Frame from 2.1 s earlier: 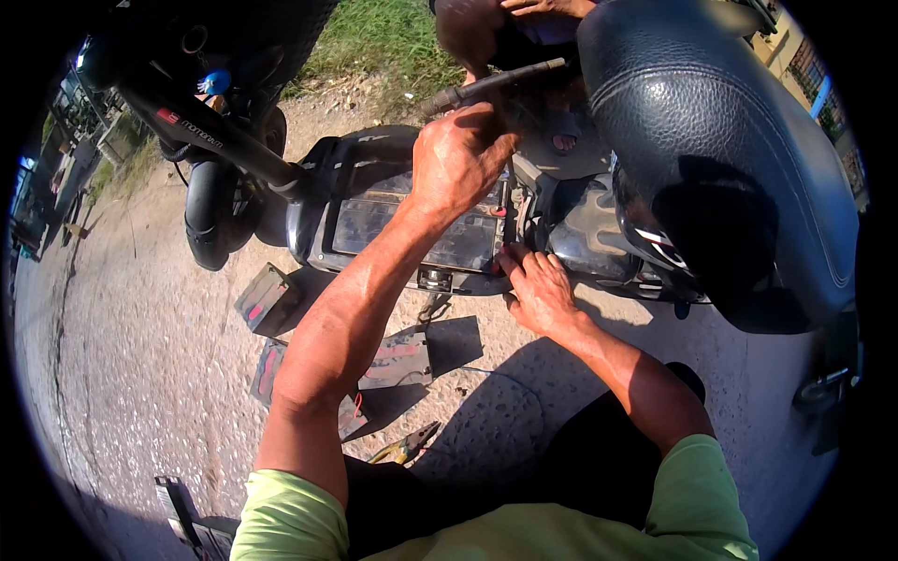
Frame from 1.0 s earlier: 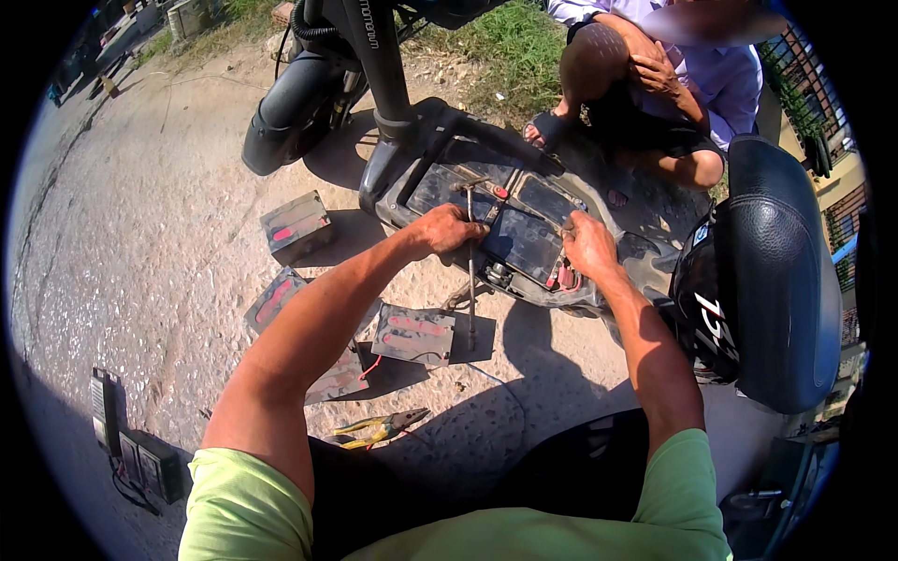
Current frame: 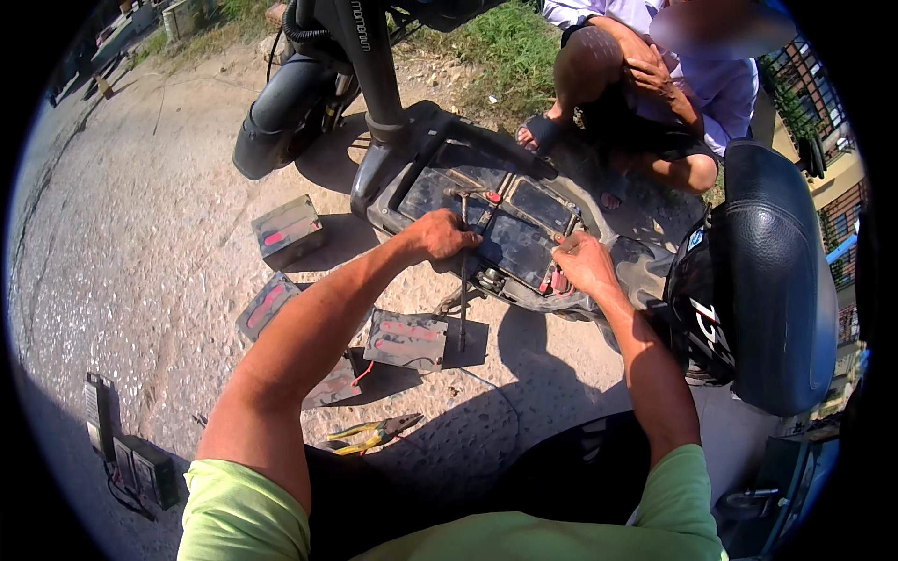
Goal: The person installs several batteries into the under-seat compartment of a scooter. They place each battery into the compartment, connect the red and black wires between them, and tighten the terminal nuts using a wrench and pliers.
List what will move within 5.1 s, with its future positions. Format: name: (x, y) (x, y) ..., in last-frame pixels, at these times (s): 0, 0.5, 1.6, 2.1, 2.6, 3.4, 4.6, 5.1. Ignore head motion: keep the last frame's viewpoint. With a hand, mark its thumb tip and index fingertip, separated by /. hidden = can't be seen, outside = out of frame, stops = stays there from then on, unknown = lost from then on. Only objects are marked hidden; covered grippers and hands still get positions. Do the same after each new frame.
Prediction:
left hand: (479, 238)/(457, 252) (480, 238)/(460, 251) (479, 240)/(460, 250) (481, 243)/(462, 248) (481, 244)/(465, 249) (479, 240)/(462, 249) (475, 238)/(461, 247) (491, 237)/(479, 235)
right hand: (558, 250)/(566, 245) (559, 256)/(564, 244) (563, 261)/(564, 245) (559, 257)/(569, 247) (563, 259)/(567, 247) (579, 250)/(566, 254) (545, 280)/(555, 273) (561, 279)/(569, 270)

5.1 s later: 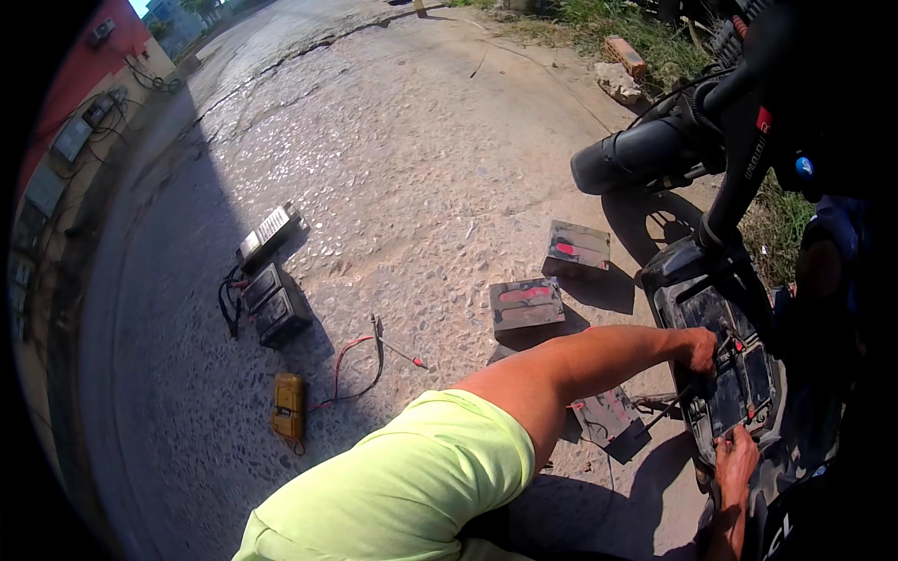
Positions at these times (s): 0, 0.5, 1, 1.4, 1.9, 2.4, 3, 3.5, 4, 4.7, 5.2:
right hand: (723, 443)/(733, 439) (724, 444)/(732, 440) (725, 440)/(733, 435) (773, 427)/(767, 426) (772, 395)/(773, 403) (769, 388)/(776, 391) (769, 389)/(773, 395) (770, 390)/(775, 393) (770, 389)/(775, 393) (770, 389)/(777, 392) (779, 379)/(776, 387)

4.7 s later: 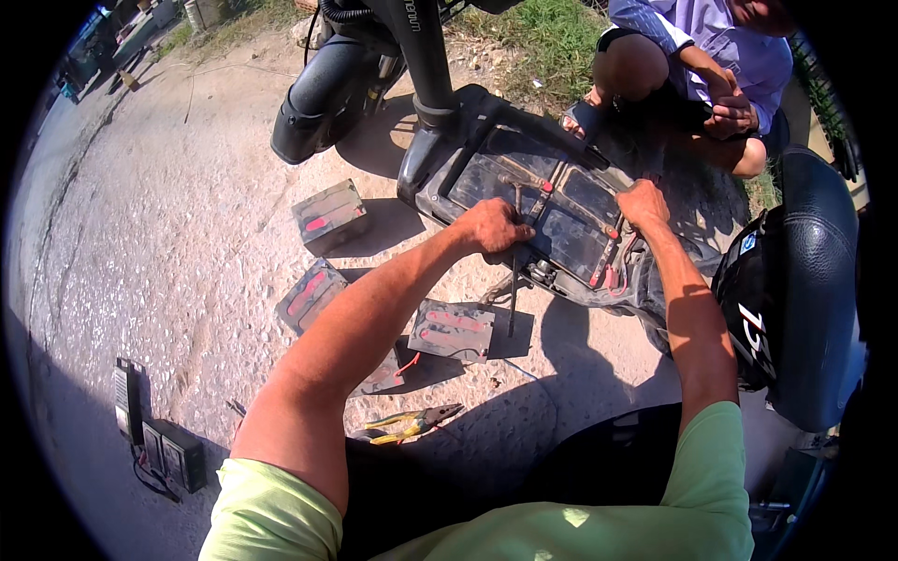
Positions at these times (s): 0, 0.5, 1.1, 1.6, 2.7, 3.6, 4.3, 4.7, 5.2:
metal T-handle socket wrench: (515, 258) (511, 258) (515, 265) (509, 283) (495, 288) (477, 304) (425, 315) (416, 302) (417, 287)
left hand: (529, 229)/(509, 235) (523, 228)/(507, 237) (530, 225)/(509, 237) (531, 240)/(511, 255) (517, 256)/(497, 263) (509, 268)/(486, 274) (456, 276)/(430, 280) (436, 263)/(415, 270) (426, 260)/(409, 265)
right hand: (622, 193)/(633, 190) (622, 183)/(623, 192) (511, 382)/(515, 371) (519, 378)/(513, 365) (522, 380)/(527, 374) (529, 376)/(529, 370) (518, 360)/(519, 355) (535, 356)/(538, 349) (526, 360)/(533, 355)

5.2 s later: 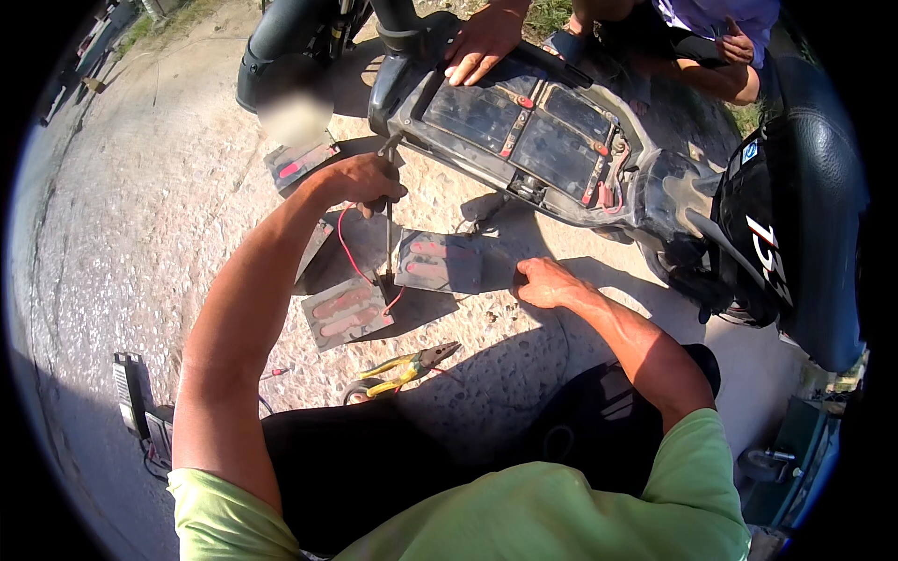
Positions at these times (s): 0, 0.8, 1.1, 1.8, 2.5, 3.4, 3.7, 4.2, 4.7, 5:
metal T-handle socket wrench: (389, 213) (360, 220) (360, 209) (391, 205) stops
left hand: (402, 193)/(385, 201) (356, 190)/(345, 197) (361, 174)/(349, 185) (453, 114)/(425, 100) (514, 87)/(499, 42) (507, 80)/(490, 46) (501, 93)/(485, 57) (593, 135)/(582, 107) (622, 172)/(611, 155) (625, 185)/(613, 173)
right hand: (520, 293)/(527, 287) (547, 159)/(546, 154) (541, 165)/(543, 158) (537, 172)/(540, 166) (535, 178)/(538, 168) (537, 174)/(540, 165) (540, 174)/(543, 166) (545, 185)/(557, 168) (552, 180)/(564, 161) (559, 182)/(569, 165)

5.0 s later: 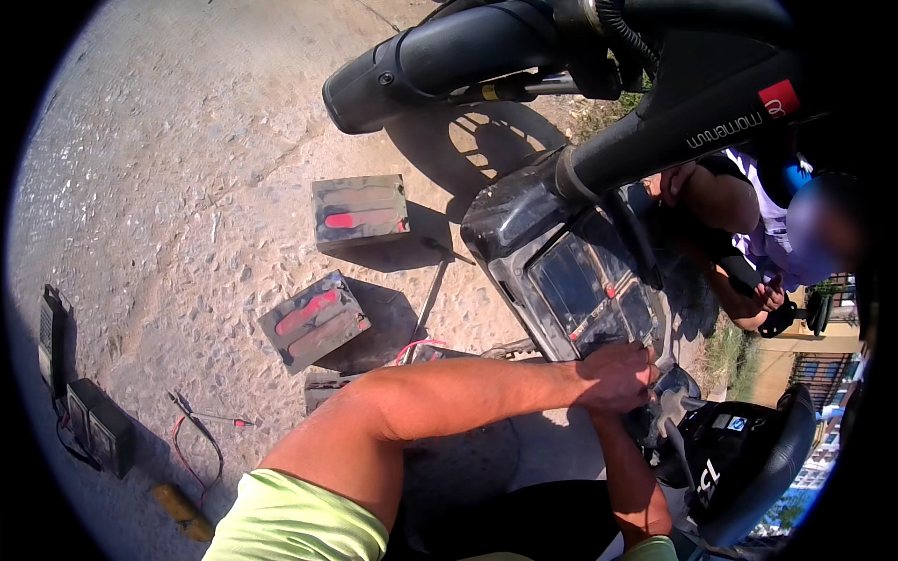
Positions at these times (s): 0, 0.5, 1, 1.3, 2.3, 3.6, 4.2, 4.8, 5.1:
left hand: (644, 401)/(639, 383) (626, 402)/(623, 390) (607, 370)/(606, 359) (591, 355)/(589, 345) (541, 359)/(556, 317) (536, 368)/(554, 303) (562, 371)/(572, 330) stops
right hand: (589, 359)/(603, 346) (590, 361)/(599, 349) (594, 361)/(599, 351) (589, 360)/(596, 354) (576, 356)/(583, 349) (563, 388)/(572, 377) (562, 378)/(577, 365) stops

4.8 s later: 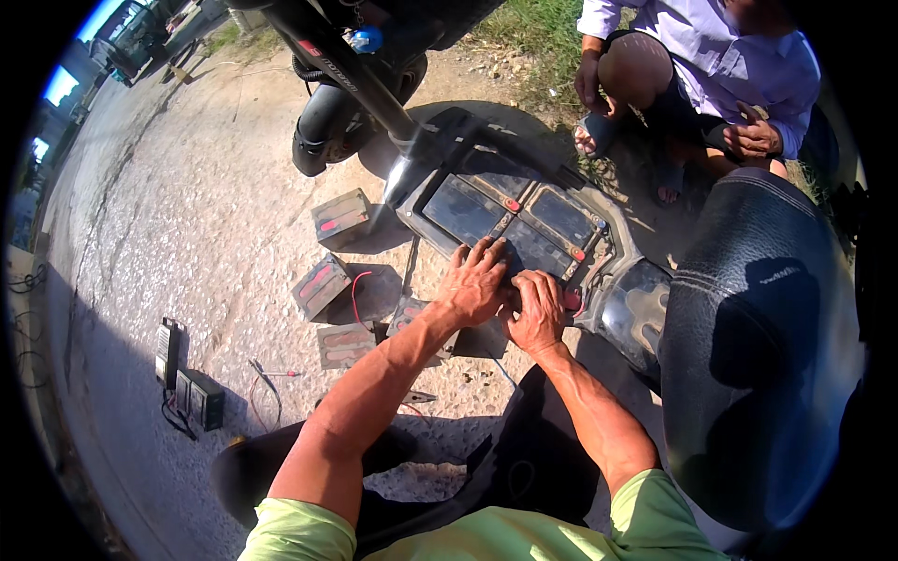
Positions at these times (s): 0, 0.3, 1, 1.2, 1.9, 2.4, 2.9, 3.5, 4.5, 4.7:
yellow-handled pliers: (411, 398) (411, 398) (411, 398) (411, 398) (411, 398) (411, 398) (411, 398) (411, 398) (397, 389) (396, 382)
left hand: (508, 291)/(507, 253) (509, 293)/(508, 253) (492, 280)/(480, 242) (490, 287)/(480, 250) (499, 257)/(486, 212) (484, 283)/(480, 249) (460, 338)/(467, 310) (450, 315)/(449, 292) (398, 404)/(395, 390) (397, 404)/(395, 390)
right hand: (510, 302)/(516, 278) (513, 300)/(516, 279) (506, 298)/(512, 273) (504, 300)/(513, 279) (512, 302)/(521, 283) (511, 304)/(519, 283) (534, 289)/(543, 275) (599, 232)/(602, 225) (607, 231)/(615, 229) (605, 232)/(611, 230)

